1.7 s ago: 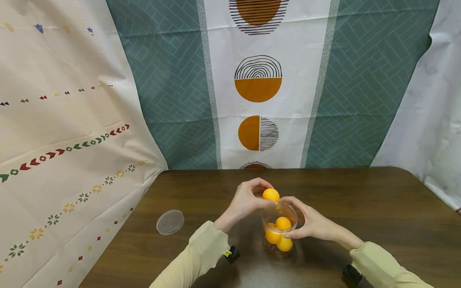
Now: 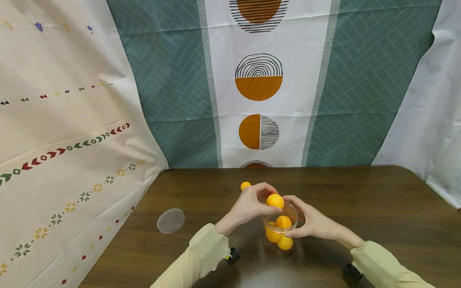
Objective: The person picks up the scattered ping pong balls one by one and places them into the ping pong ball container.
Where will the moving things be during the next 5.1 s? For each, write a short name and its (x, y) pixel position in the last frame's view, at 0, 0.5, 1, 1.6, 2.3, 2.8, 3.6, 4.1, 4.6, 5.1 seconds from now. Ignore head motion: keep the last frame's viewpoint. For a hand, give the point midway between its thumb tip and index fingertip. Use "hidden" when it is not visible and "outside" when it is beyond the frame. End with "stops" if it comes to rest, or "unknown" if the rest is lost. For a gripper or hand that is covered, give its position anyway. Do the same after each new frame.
orange ping pong ball: (275, 202) (285, 223) stops
left hand: (277, 203) (278, 205) (278, 203) (272, 196) (260, 185) (255, 183) (246, 182) (243, 181) stops

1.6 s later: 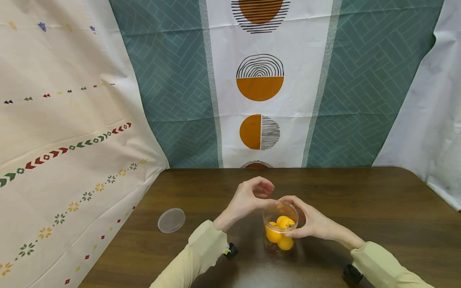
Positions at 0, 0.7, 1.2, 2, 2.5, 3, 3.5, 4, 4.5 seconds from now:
left hand: (273, 196) (260, 185) (256, 183) (247, 182) stops

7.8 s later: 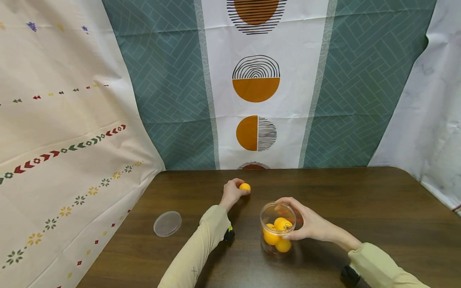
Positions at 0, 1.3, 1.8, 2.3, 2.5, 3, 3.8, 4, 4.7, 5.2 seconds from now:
orange ping pong ball: (245, 189) (249, 188) (249, 188) (251, 187) (252, 186) (254, 185) (258, 184) (259, 184) (263, 184) (265, 186)
left hand: (245, 188) (249, 187) (249, 187) (251, 185) (253, 185) (255, 184) (258, 182) (259, 183) (264, 183) (266, 185)

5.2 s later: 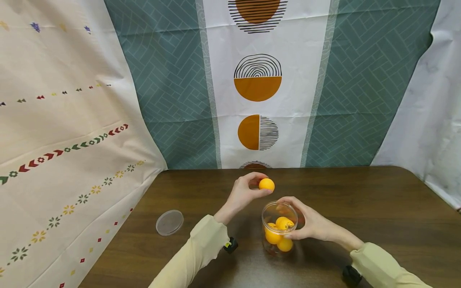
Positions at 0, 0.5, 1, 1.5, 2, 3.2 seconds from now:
orange ping pong ball: (267, 186) (269, 188) (272, 196) (274, 202) (275, 205) (273, 217)
left hand: (267, 184) (270, 188) (273, 195) (276, 203) (276, 207) (277, 209)

